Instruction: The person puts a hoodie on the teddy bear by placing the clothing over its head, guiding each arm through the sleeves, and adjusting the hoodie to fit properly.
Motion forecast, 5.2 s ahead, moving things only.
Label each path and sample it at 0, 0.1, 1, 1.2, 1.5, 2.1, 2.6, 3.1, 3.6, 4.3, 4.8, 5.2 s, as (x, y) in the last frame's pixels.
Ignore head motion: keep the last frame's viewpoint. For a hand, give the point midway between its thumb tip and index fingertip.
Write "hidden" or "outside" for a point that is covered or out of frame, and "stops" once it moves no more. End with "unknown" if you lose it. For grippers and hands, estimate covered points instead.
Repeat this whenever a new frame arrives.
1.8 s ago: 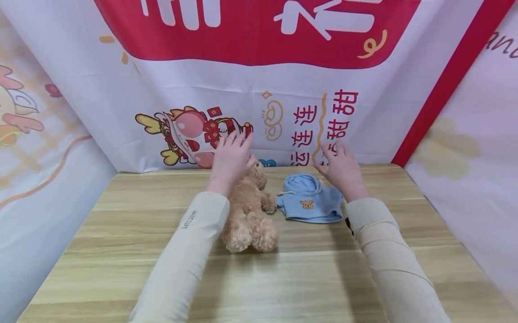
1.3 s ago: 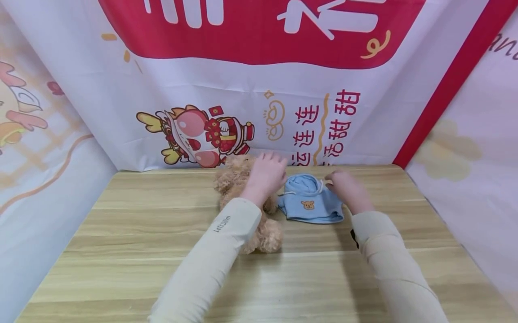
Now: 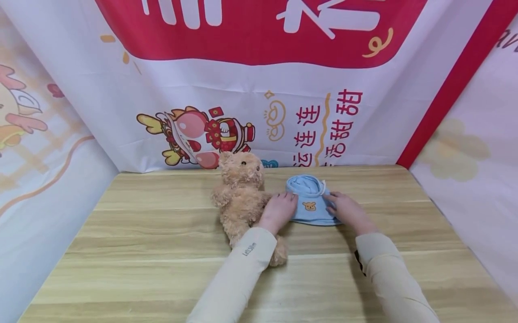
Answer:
small light blue hoodie: (310, 203) (310, 203) (308, 207) (306, 204) (307, 196) (304, 183) (287, 173) (261, 171) (247, 178) (240, 180) (243, 181) (249, 182)
left hand: (291, 199) (291, 201) (286, 212) (286, 204) (284, 193) (278, 179) (262, 167) (238, 159) (223, 172) (219, 181) (223, 183) (230, 185)
right hand: (321, 202) (321, 202) (317, 205) (318, 201) (319, 190) (318, 177) (302, 168) (277, 166) (262, 179) (255, 190) (258, 190) (264, 191)

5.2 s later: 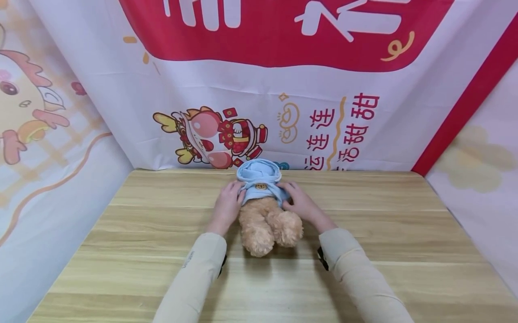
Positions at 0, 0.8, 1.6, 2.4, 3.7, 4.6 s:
tan plush teddy bear: (261, 210) (282, 214) (295, 217) (294, 211) stops
small light blue hoodie: (261, 183) (280, 186) (296, 190) (295, 185) (295, 178) (295, 155)
left hand: (242, 186) (263, 192) (278, 192) (274, 185) (270, 179) (273, 153)
right hand: (276, 193) (292, 193) (309, 197) (308, 186) (312, 174) (308, 148)

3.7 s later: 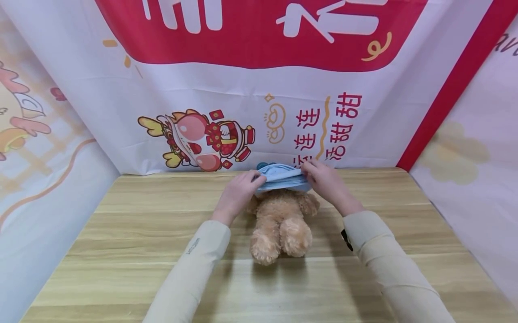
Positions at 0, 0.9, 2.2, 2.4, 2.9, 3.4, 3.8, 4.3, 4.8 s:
tan plush teddy bear: (279, 210) (279, 210) (285, 208) (284, 209) (279, 218) (274, 220) (273, 221) (269, 223) (269, 224)
small light blue hoodie: (282, 178) (282, 155) (279, 164) (279, 164) (279, 163) (278, 166) stops
left hand: (257, 180) (260, 153) (261, 164) (259, 164) (260, 164) (258, 171) stops
right hand: (299, 173) (294, 148) (292, 161) (290, 159) (290, 158) (287, 165) (288, 164) (288, 164) (289, 170)

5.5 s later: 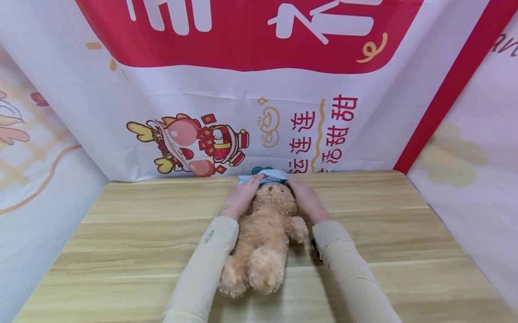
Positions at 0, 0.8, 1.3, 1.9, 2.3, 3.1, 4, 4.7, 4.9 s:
left hand: (253, 181) (250, 188) (258, 195) (259, 195) (254, 196) (260, 197) (256, 196) (263, 195) (263, 196)
right hand: (283, 186) (285, 192) (281, 198) (282, 198) (286, 198) unknown

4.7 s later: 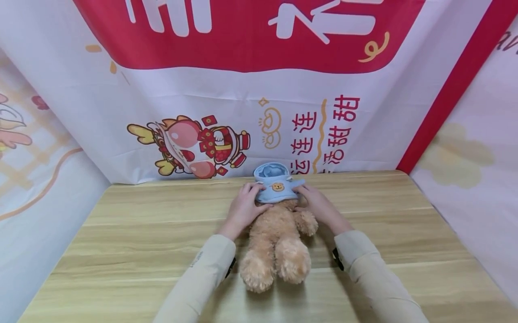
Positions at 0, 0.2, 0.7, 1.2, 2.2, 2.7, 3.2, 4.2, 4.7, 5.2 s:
small light blue hoodie: (276, 185) (275, 186) (278, 189) (279, 191) (276, 193) (277, 196) (275, 193) (275, 196) (273, 193) (272, 197)
left hand: (265, 197) (265, 197) (265, 200) (265, 205) (261, 202) (260, 206) (263, 197) (261, 201) (264, 191) (263, 198)
right hand: (288, 199) (287, 203) (291, 207) (293, 207) (284, 203) (287, 207) (284, 198) (282, 202) (276, 193) (277, 200)

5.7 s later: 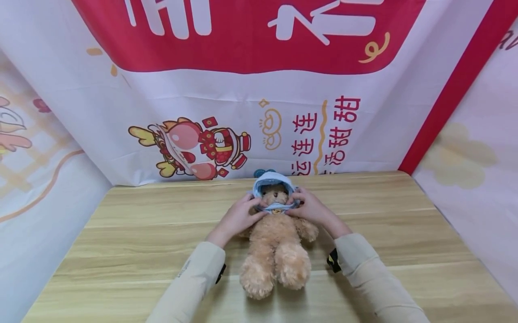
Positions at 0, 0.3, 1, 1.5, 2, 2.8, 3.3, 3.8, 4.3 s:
small light blue hoodie: (275, 204) (275, 202) (275, 200) (275, 203) (275, 202) (273, 200) (274, 198) (271, 198) (269, 194)
left hand: (263, 209) (258, 205) (261, 206) (261, 211) (260, 210) (258, 209) (263, 210) (271, 218) (270, 218)
right hand: (282, 208) (289, 203) (285, 202) (290, 209) (287, 207) (291, 215) (294, 218) (293, 215) (291, 208)

